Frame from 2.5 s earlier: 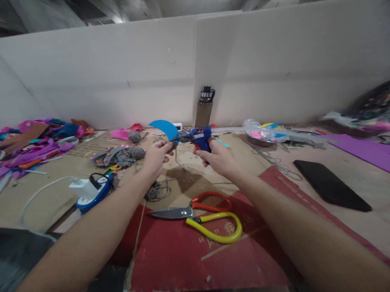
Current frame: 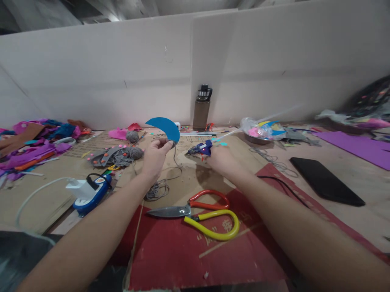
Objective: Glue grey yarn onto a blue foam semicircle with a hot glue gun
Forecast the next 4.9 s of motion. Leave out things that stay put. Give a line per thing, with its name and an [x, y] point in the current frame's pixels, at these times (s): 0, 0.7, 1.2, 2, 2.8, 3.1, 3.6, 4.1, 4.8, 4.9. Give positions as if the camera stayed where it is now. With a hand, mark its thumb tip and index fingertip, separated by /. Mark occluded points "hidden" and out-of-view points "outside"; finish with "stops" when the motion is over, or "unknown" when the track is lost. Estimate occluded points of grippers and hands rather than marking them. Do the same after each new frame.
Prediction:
blue foam crescent: [166, 126] [175, 128] [176, 127] [178, 127] [176, 128] [178, 128] [177, 127] [177, 126] [183, 129] [184, 130]
blue hot glue gun: [202, 148] [194, 153] stops
grey yarn strand: [174, 157] [183, 148] [185, 148] [185, 149] [184, 149] [185, 149] [184, 149] [185, 148] [188, 150] [188, 150]
left hand: [173, 141]/[171, 144] [183, 146]/[181, 148] [183, 146]/[181, 146] [183, 145]/[181, 146] [182, 144]/[180, 147] [183, 145]/[180, 147] [183, 144]/[180, 147] [182, 145]/[179, 144] [187, 146]/[185, 149] [187, 146]/[186, 149]
right hand: [201, 155]/[209, 156] [191, 142]/[194, 147] [192, 144]/[195, 149] [191, 145]/[195, 150] [190, 146]/[193, 150] [192, 145]/[194, 149] [191, 146]/[193, 151] [190, 146]/[193, 150] [192, 149]/[197, 147] [191, 150]/[195, 149]

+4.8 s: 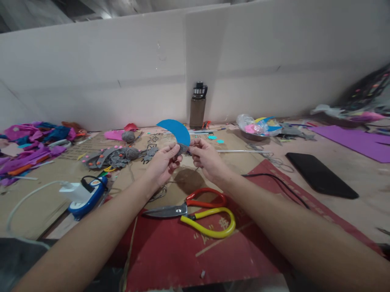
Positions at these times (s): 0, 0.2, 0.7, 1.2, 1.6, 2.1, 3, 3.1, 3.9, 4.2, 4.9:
blue foam crescent: [177, 128] [179, 129] [177, 126] [186, 131] [188, 136] [187, 136] [190, 136] [188, 133] [177, 127] [177, 127] [187, 132]
grey yarn strand: [183, 149] [183, 149] [182, 149] [182, 152] [185, 154] [185, 160] [186, 154] [185, 153] [183, 158] [184, 158] [182, 151]
left hand: [182, 145]/[181, 148] [182, 145]/[181, 148] [180, 143]/[180, 146] [182, 145]/[180, 148] [187, 148]/[185, 151] [188, 152]/[186, 154] [186, 148]/[186, 151] [184, 147]/[183, 150] [175, 141]/[177, 144] [175, 141]/[176, 144] [180, 144]/[179, 147]
right hand: [187, 148]/[192, 146] [186, 149]/[191, 148] [183, 151]/[189, 154] [194, 134]/[191, 139] [190, 139]/[192, 147] [188, 141]/[190, 149] [191, 139]/[195, 147] [193, 135]/[193, 145] [181, 152]/[184, 146] [190, 143]/[188, 144] [184, 147]/[185, 149]

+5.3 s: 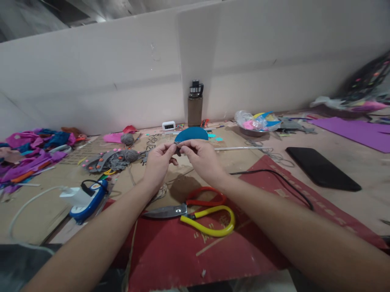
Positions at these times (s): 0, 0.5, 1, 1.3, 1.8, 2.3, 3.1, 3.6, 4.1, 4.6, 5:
blue foam crescent: [191, 133] [190, 136] [184, 135] [185, 136] [185, 134] [185, 134] [188, 134] [175, 130] [173, 132] stops
left hand: [177, 145]/[180, 146] [179, 146]/[176, 145] [173, 144]/[169, 143] [174, 147]/[174, 146] [175, 146]/[172, 145] [174, 145]/[171, 145] [180, 149]/[178, 148] stops
right hand: [183, 146]/[177, 148] [183, 149]/[178, 150] [183, 146]/[180, 149] [185, 145]/[183, 148] [187, 143]/[186, 147] [186, 144]/[185, 148] [187, 147]/[184, 148] [184, 148]/[186, 142] [187, 144]/[190, 143] stops

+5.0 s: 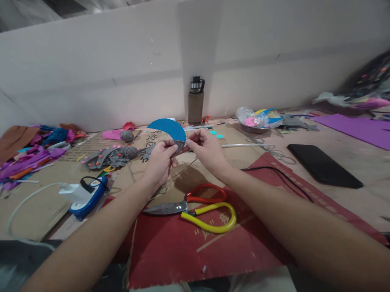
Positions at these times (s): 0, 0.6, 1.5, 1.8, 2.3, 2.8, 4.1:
left hand: [181, 146]/[176, 144] [182, 146]/[177, 146] [175, 141]/[175, 142] [175, 140]/[171, 143] [179, 144]/[174, 147] [177, 145]/[176, 144] [180, 144]/[178, 148]

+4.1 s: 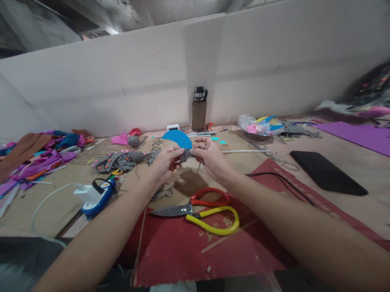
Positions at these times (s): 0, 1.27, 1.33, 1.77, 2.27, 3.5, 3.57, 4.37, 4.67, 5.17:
blue foam crescent: [179, 138] [188, 133] [187, 133] [181, 132] [176, 132] [198, 149] [195, 150] [185, 136] [186, 136] [178, 135]
blue hot glue gun: hidden hidden hidden hidden hidden hidden hidden [200, 154] [202, 151] [222, 129]
grey yarn strand: [185, 156] [181, 152] [180, 152] [177, 158] [173, 158] [188, 158] [188, 159] [179, 161] [180, 162] [173, 162]
left hand: [186, 149]/[184, 153] [182, 148]/[179, 146] [181, 147]/[178, 146] [173, 144]/[170, 144] [168, 144]/[165, 145] [192, 157]/[192, 156] [192, 156]/[190, 155] [177, 147]/[174, 148] [176, 148]/[174, 148] [170, 146]/[169, 146]
right hand: [190, 150]/[197, 141] [185, 157]/[184, 145] [185, 157]/[184, 145] [186, 150]/[190, 154] [190, 142]/[189, 145] [189, 147]/[190, 150] [192, 144]/[192, 147] [202, 161]/[208, 163] [204, 159]/[207, 157] [213, 139]/[217, 134]

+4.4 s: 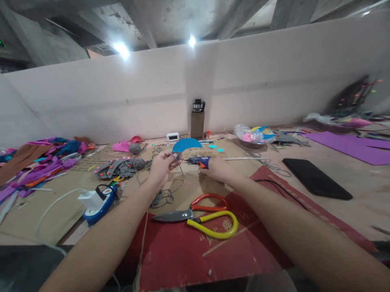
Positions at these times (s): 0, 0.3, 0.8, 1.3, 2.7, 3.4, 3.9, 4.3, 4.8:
blue foam crescent: [186, 144] [186, 144] [179, 143] [177, 144] [180, 144] [180, 143] [177, 142] stops
blue hot glue gun: [200, 161] [202, 158] [220, 138] [204, 141] [194, 152] stops
grey yarn strand: [180, 168] [181, 169] [175, 168] [174, 168] [175, 169] [176, 168] [174, 166] stops
left hand: [178, 155]/[175, 155] [177, 155]/[176, 155] [171, 153]/[170, 153] [171, 154]/[171, 154] [174, 154]/[171, 156] [175, 153]/[170, 155] [172, 152]/[169, 153] stops
right hand: [201, 168]/[207, 169] [204, 166]/[206, 164] [212, 147]/[215, 142] [199, 148]/[198, 144] [192, 163]/[190, 155] stops

